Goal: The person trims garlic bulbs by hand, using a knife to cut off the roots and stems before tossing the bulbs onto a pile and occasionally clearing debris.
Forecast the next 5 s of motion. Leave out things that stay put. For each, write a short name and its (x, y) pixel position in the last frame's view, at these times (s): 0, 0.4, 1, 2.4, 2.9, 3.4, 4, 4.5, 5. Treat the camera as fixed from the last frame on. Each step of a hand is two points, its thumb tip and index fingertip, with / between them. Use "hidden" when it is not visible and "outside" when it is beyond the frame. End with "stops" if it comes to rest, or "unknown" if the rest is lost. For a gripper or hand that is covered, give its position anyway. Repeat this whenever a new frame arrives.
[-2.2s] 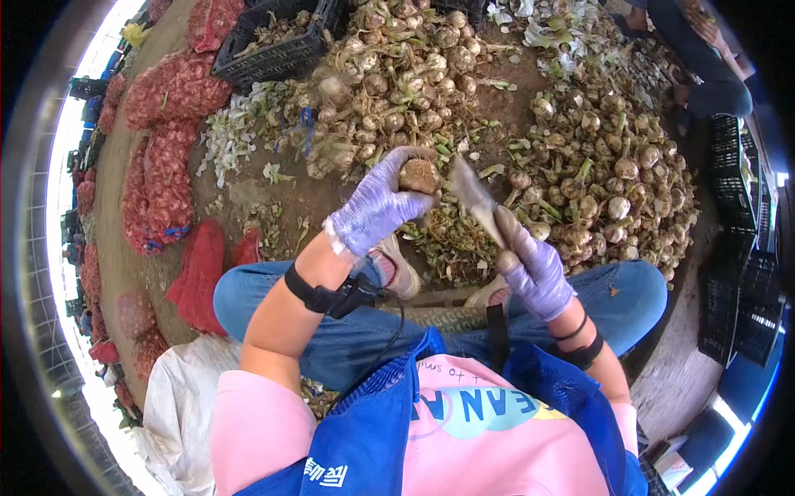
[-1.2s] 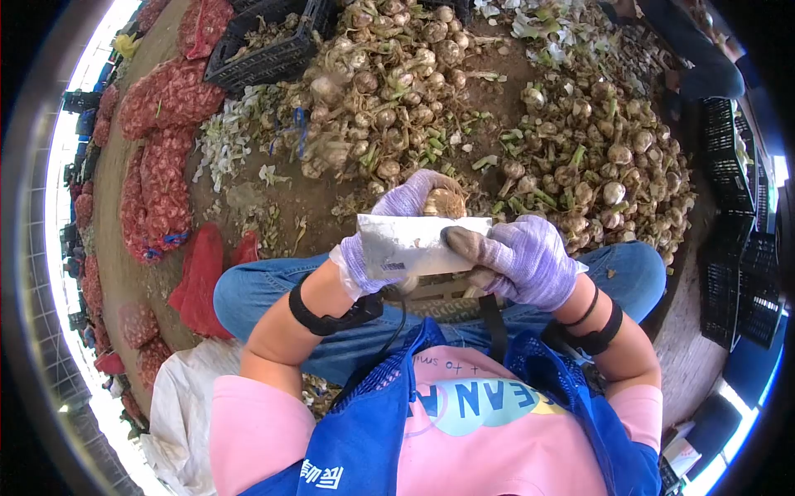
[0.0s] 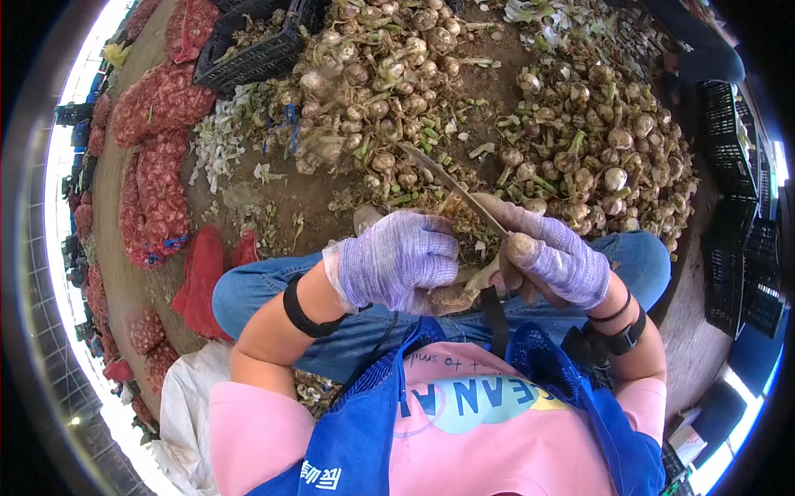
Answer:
steel cleaver knife: (460, 192) (490, 185) (487, 148) (519, 150) (456, 201) (494, 195) (487, 171) (463, 166) (419, 267)
garlic bulb with stem: hidden hidden hidden (416, 234) (420, 263) (354, 143) hidden hidden hidden
round brown garlic bulb: (384, 161) (384, 161) (384, 161) (384, 161) (384, 161) (384, 160) (384, 159) (417, 140) (438, 223)
left hand: (445, 297)/(443, 281) (426, 189)/(412, 182) (413, 144)/(416, 118) (439, 251)/(435, 200) (429, 281)/(434, 261) (382, 139)/(371, 134) (389, 172)/(370, 158) (441, 176)/(422, 116) (453, 273)/(445, 174)
right hand: (512, 240)/(478, 205) (503, 200)/(494, 190) (507, 170)/(498, 165) (533, 192)/(536, 152) (516, 266)/(484, 208) (523, 218)/(504, 208) (507, 188)/(496, 189) (501, 218)/(497, 171) (474, 304)/(446, 260)

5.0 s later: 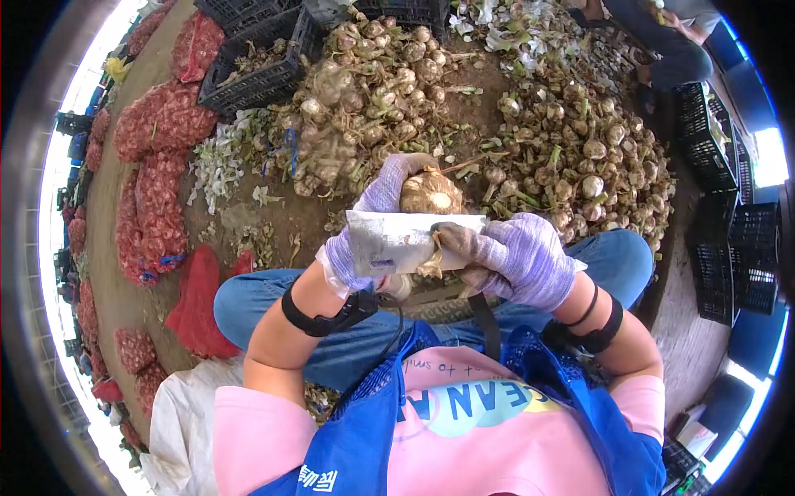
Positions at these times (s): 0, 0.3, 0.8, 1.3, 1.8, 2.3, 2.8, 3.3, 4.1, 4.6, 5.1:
steel cleaver knife: (416, 242) (507, 168) (464, 200) (479, 191) (478, 177) (471, 186) (473, 139) (474, 148) (421, 280) (485, 179) (481, 214)
round brown garlic bulb: (431, 197) (420, 233) (419, 242) hidden hidden hidden hidden hidden hidden hidden hidden
garlic bulb with bushy roots: hidden hidden hidden hidden (389, 188) (423, 170) (447, 208) (426, 209) (439, 232) (434, 239) (366, 215)
left hand: (445, 243)/(435, 166) (447, 269)/(432, 194) (423, 268)/(409, 249) (426, 133)/(416, 116) (395, 198)/(381, 187) (438, 197)/(422, 140) (465, 242)/(430, 166) (450, 249)/(428, 180) (470, 292)/(449, 203) (459, 282)/(445, 214) (399, 238)/(380, 229)
right hand: (466, 277)/(439, 230) (524, 211)/(523, 174) (497, 226)/(483, 198) (496, 204)/(489, 200) (495, 196)/(487, 187) (497, 221)/(485, 194) (465, 232)/(491, 156) (498, 224)/(496, 162) (472, 304)/(443, 265) (522, 229)/(507, 190) (500, 229)/(490, 214)

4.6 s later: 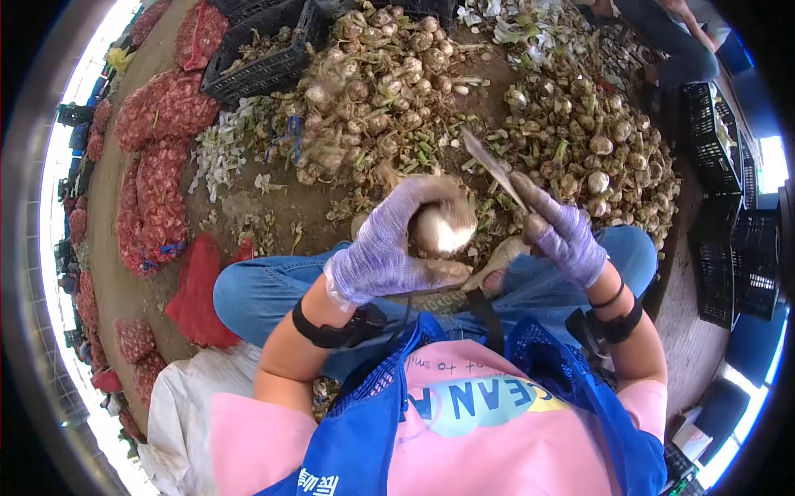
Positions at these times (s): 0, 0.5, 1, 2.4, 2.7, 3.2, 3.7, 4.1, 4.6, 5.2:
steel cleaver knife: (494, 169) (488, 205) (477, 173) (467, 138) (477, 183) (419, 266) (513, 155) (477, 193) (465, 183) (459, 178)
garlic bulb with bushy roots: (443, 228) (372, 203) hidden hidden hidden hidden hidden hidden hidden hidden
large garlic bulb: hidden hidden hidden (459, 212) (430, 193) (449, 212) (430, 244) (423, 244) (477, 137) hidden
left hand: (467, 273)/(455, 202) (405, 227)/(387, 217) (423, 156)/(417, 144) (475, 247)/(463, 180) (451, 212)/(447, 167) (483, 270)/(465, 191) (462, 279)/(446, 202) (451, 278)/(436, 250) (447, 136)/(444, 104) (341, 145)/(325, 139)
right hand: (531, 221)/(516, 181) (507, 221)/(497, 206) (498, 186)/(490, 187) (494, 229)/(495, 153) (521, 257)/(514, 199) (482, 307)/(451, 254) (534, 211)/(534, 171) (522, 256)/(500, 209) (486, 215)/(477, 206) (478, 189)/(472, 192)

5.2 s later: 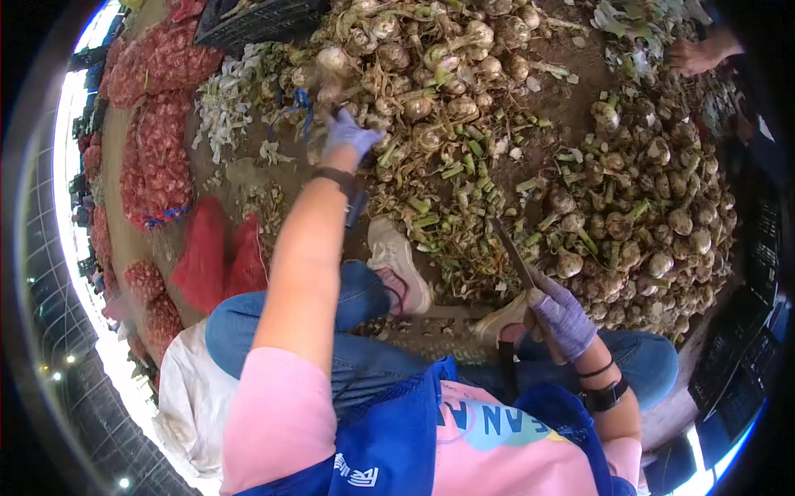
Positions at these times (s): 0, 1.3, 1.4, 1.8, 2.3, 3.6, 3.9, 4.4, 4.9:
steel cleaver knife: (513, 257) (534, 235) (546, 245) (471, 418) (466, 431) (556, 298) (602, 266) (570, 300) (442, 469)
lobed garlic bulb: hidden (422, 152) (450, 174) (500, 375) (499, 415) (462, 269) hidden hidden hidden
garlic bulb with green stalk: hidden (481, 224) (481, 224) (481, 224) (481, 224) (481, 224) (510, 213) (490, 226) (486, 313)
left hand: (364, 130)/(344, 118) (432, 138)/(417, 138) (471, 213)/(468, 151) (512, 423)/(533, 342) (508, 444)/(520, 402) (484, 234)/(483, 221) (525, 243)/(532, 216) (513, 316)/(524, 243) (495, 481)/(511, 429)
right hand: (532, 295)/(523, 274) (541, 278)/(542, 245) (548, 302)/(553, 258) (510, 436)/(507, 436) (508, 442)/(502, 440) (568, 338)/(559, 303) (604, 302)/(589, 275) (569, 364)/(586, 310) (479, 480)/(475, 478)

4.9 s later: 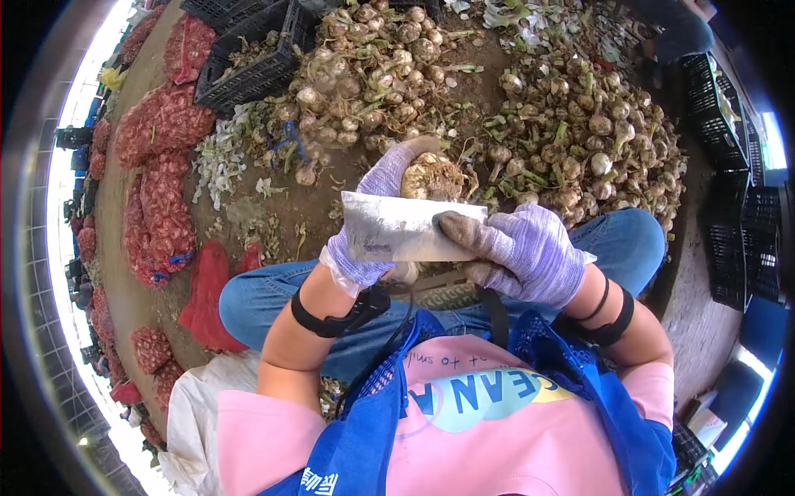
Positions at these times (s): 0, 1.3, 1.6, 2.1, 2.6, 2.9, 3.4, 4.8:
steel cleaver knife: (414, 228) (476, 183) (487, 166) (487, 139) (414, 175) (401, 219) (509, 130) (474, 150)
garlic bulb with green stalk: (434, 181) (405, 229) (448, 139) hidden hidden hidden hidden hidden
garlic bulb with loose papery skin: hidden hidden hidden (401, 143) (422, 133) (422, 166) (405, 190) hidden
left hand: (471, 235)/(438, 149) (416, 243)/(412, 225) (406, 81)/(413, 73) (414, 143)/(386, 134) (404, 112)/(449, 118) (405, 135)/(441, 143) (443, 228)/(401, 148) (377, 181)/(380, 164)
right hand: (471, 276)/(442, 217) (499, 207)/(486, 185) (500, 179)/(494, 170) (502, 168)/(500, 149) (465, 213)/(440, 162) (459, 256)/(432, 206) (534, 176)/(534, 134) (494, 163)/(485, 164)

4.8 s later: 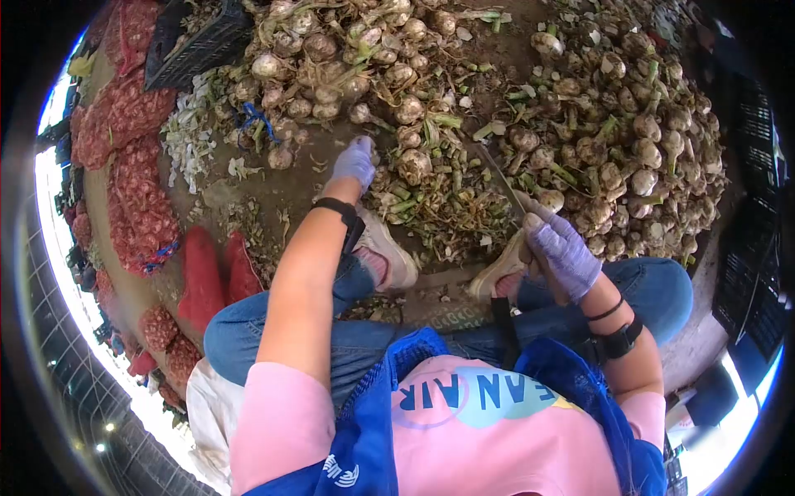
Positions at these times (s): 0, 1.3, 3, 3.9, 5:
steel cleaver knife: (501, 180) (527, 282) (516, 169) (489, 166) (496, 152)
small garlic bulb: (364, 149) (415, 362) hidden hidden hidden
left hand: (365, 165)/(370, 142) (428, 381)/(437, 357) (466, 175)/(472, 173) (465, 173)/(471, 175) (426, 110)/(396, 115)
right hand: (529, 218)/(513, 197) (558, 354)/(550, 285) (525, 194)/(521, 189) (500, 179)/(503, 177) (493, 179)/(499, 163)

